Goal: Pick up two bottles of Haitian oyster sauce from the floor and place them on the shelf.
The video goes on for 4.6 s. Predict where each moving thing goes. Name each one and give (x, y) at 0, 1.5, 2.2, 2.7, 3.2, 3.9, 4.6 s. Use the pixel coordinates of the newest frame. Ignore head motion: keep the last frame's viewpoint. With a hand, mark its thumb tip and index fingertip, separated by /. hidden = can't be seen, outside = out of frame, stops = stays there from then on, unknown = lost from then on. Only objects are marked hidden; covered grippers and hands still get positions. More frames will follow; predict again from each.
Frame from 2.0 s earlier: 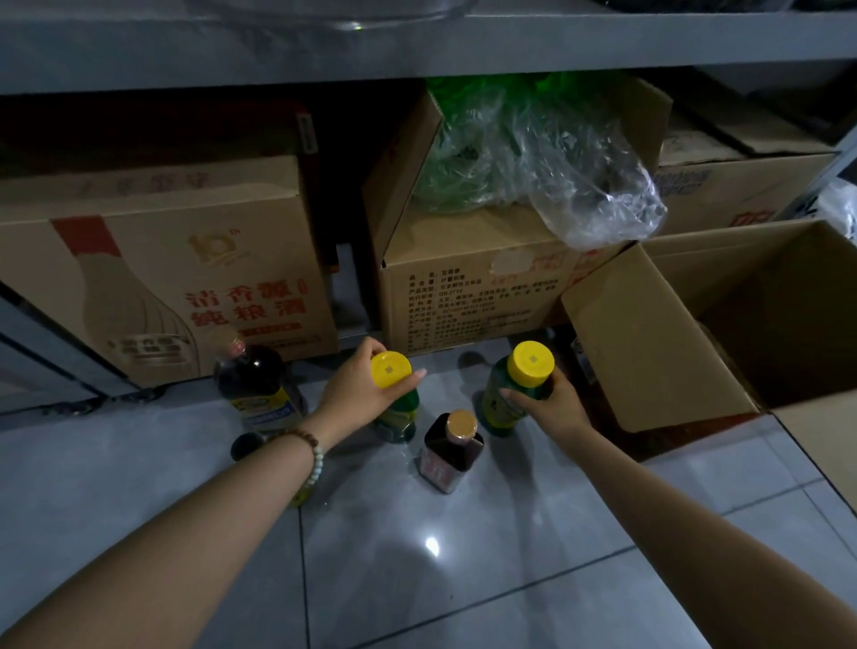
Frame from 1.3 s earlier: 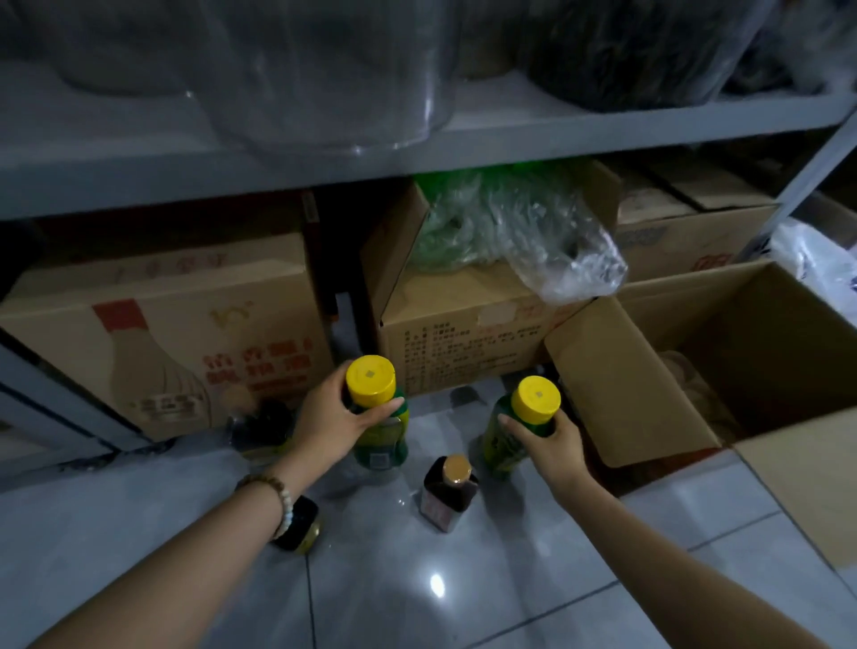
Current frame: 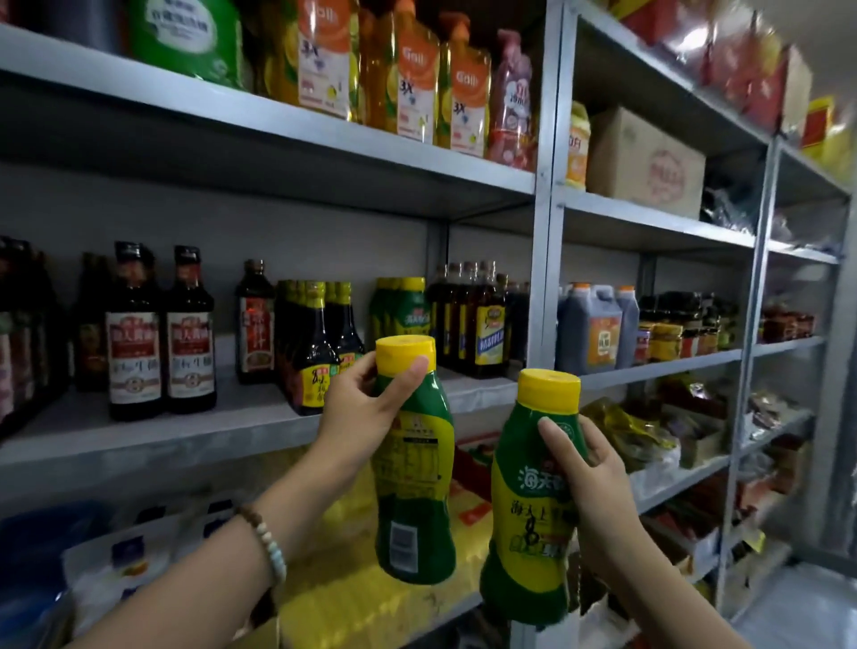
green oyster sauce bottle with yellow cap: (414, 462) (424, 339) (410, 343) (403, 343) (401, 341) (422, 335) (425, 334)
green oyster sauce bottle with yellow cap: (536, 498) (457, 341) (456, 341) (457, 340) (462, 340) stops
left hand: (424, 366)/(419, 360) (432, 288)/(422, 291) (419, 302)/(405, 295) (412, 330)/(396, 318) (408, 349)/(389, 327) (429, 342)/(402, 317) (428, 344)/(411, 320)
right hand: (537, 430)/(534, 413) (461, 301)/(451, 299) (462, 310)/(457, 310) (462, 309)/(453, 310) (463, 339)/(469, 319) (474, 338)/(478, 316) (471, 339)/(478, 318)

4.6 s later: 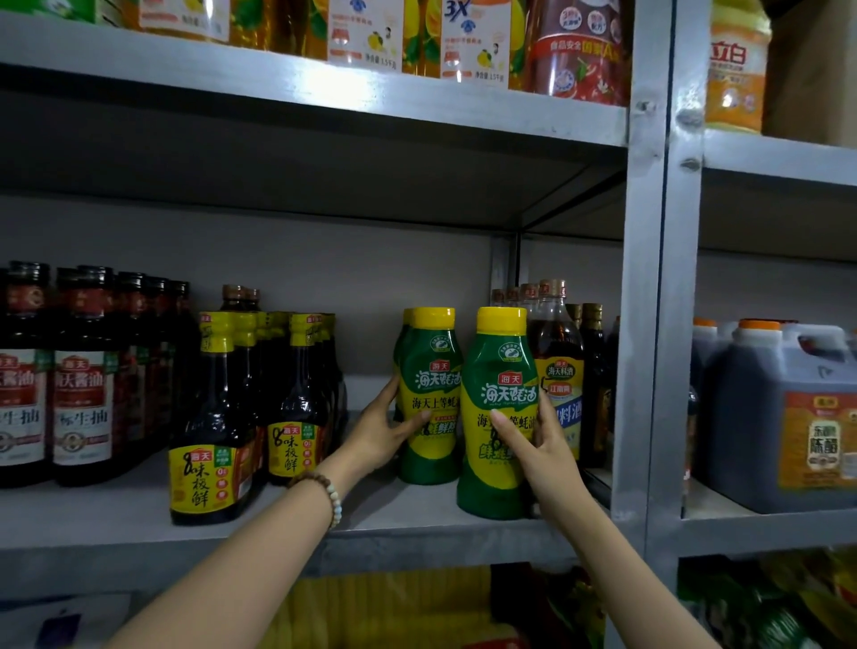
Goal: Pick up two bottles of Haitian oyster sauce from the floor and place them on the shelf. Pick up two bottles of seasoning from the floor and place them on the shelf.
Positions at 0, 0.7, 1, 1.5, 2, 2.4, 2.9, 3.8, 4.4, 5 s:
green oyster sauce bottle with yellow cap: (497, 413) (446, 410) (442, 409) (436, 409) (421, 399) stops
left hand: (429, 413)/(414, 371) (440, 395)/(417, 348) (440, 393)/(422, 350) (448, 401)/(427, 360) (348, 526)/(341, 463) outside outside unknown
right hand: (493, 416)/(516, 377) (449, 399)/(474, 362) (443, 412)/(466, 371) (429, 411)/(455, 364) (424, 480)/(468, 413) outside/(269, 639) outside unknown

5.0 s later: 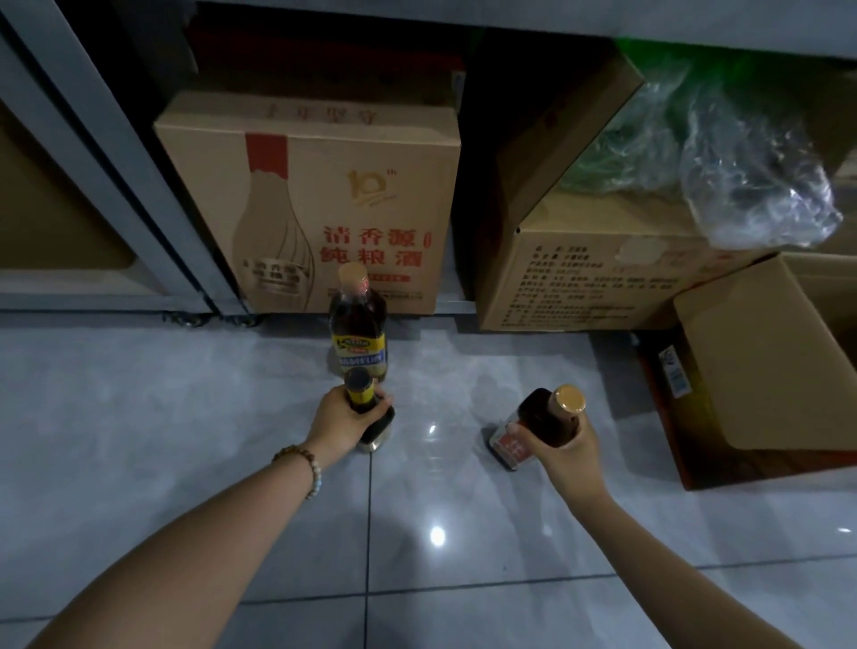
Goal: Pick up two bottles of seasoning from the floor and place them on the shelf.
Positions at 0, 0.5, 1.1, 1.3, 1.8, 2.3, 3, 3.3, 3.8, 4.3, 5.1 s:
dark soy sauce bottle with yellow cap and label: (370, 409) (461, 164) hidden hidden hidden hidden hidden hidden hidden hidden hidden
dressing bottle with red label and gold cap: (537, 427) (683, 341) hidden hidden hidden hidden hidden hidden hidden hidden hidden
left hand: (392, 402)/(387, 398) (527, 138)/(502, 164) unknown
right hand: (516, 433)/(541, 403) (680, 313)/(708, 279) unknown

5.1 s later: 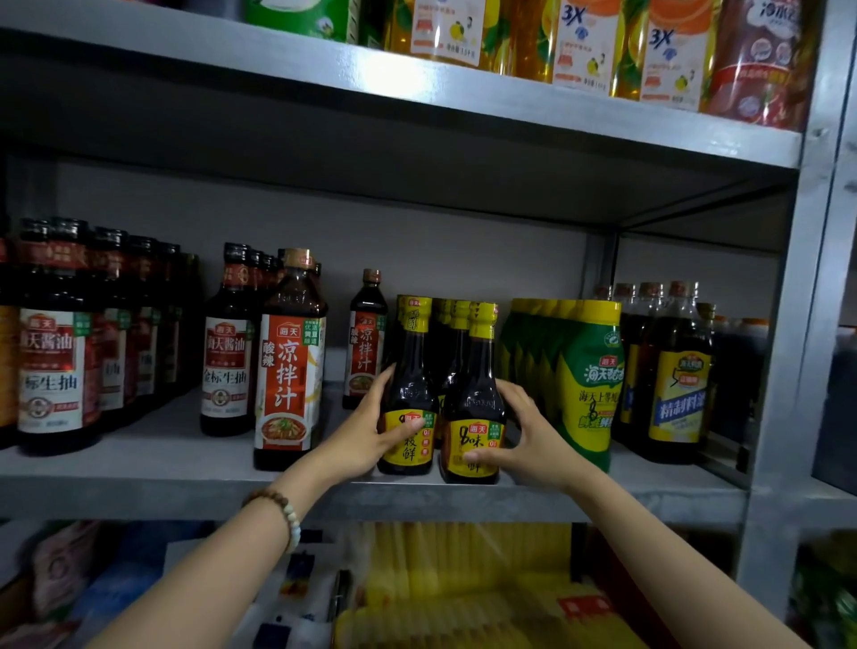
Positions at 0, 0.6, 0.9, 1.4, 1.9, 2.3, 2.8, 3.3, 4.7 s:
dark soy sauce bottle with yellow cap and label: (475, 399) (468, 393) (466, 392) (458, 394) stops
dressing bottle with red label and gold cap: (291, 361) (291, 361) (291, 361) (288, 362) (332, 360) (347, 356) (357, 354) (361, 348) (352, 347)
left hand: (427, 420)/(399, 360) (427, 419)/(399, 359) (414, 403)/(391, 339) (304, 417)/(270, 313) (348, 405)/(310, 310) (361, 397)/(328, 321) (368, 392)/(338, 329) (373, 386)/(344, 327) (260, 456)/(257, 409)
right hand: (462, 456)/(479, 378) (458, 447)/(471, 374) (453, 411)/(486, 338) (304, 332)/(320, 249) (340, 306)/(326, 244) (343, 275)/(346, 249) (390, 334)/(392, 283) (395, 344)/(391, 283) (312, 444)/(306, 371)

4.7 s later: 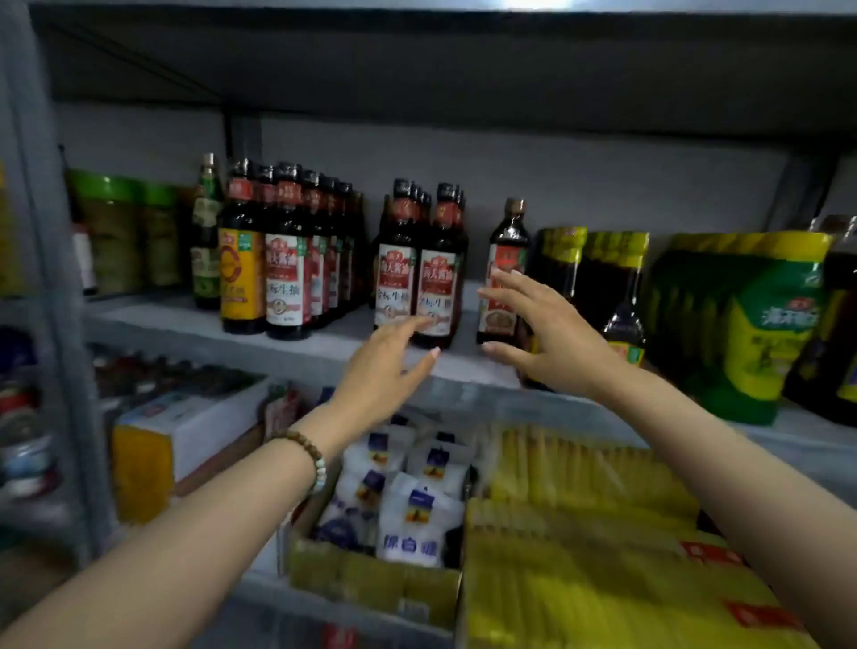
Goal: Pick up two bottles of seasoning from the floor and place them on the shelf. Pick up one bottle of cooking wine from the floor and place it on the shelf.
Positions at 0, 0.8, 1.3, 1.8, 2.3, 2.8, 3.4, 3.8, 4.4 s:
amber cooking wine bottle with yellow and blue label: hidden outside outside outside outside outside (743, 558) outside outside
left hand: (438, 349)/(432, 314) outside outside outside outside outside (783, 538)/(735, 463) outside outside
right hand: (481, 343)/(476, 284) outside outside outside outside outside outside/(813, 452) outside outside

